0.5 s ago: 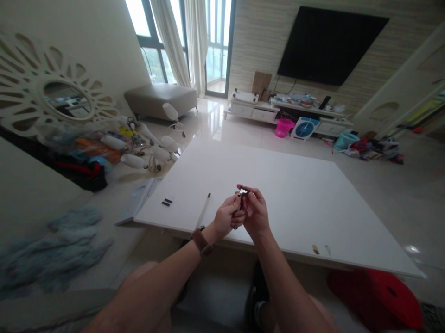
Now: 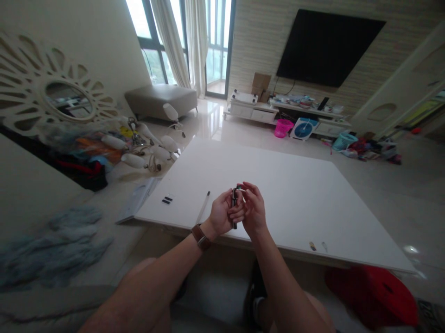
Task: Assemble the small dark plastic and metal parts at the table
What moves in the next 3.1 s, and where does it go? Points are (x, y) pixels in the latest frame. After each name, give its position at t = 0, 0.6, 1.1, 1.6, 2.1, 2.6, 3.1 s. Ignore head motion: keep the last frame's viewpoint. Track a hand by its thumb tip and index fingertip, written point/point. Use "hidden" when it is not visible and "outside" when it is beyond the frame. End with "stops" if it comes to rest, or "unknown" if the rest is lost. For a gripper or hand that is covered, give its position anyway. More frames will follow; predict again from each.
left hand: (235, 190)/(239, 203) (240, 190)/(239, 202) (242, 195)/(239, 209) (242, 189)/(237, 203) (240, 192)/(237, 205) (237, 189)/(237, 203) (236, 189)/(236, 203)
right hand: (246, 190)/(245, 185) (236, 194)/(235, 193) (237, 200)/(236, 199) (240, 190)/(236, 191) (238, 192)/(235, 194) (243, 194)/(242, 196) (239, 195)/(238, 194)

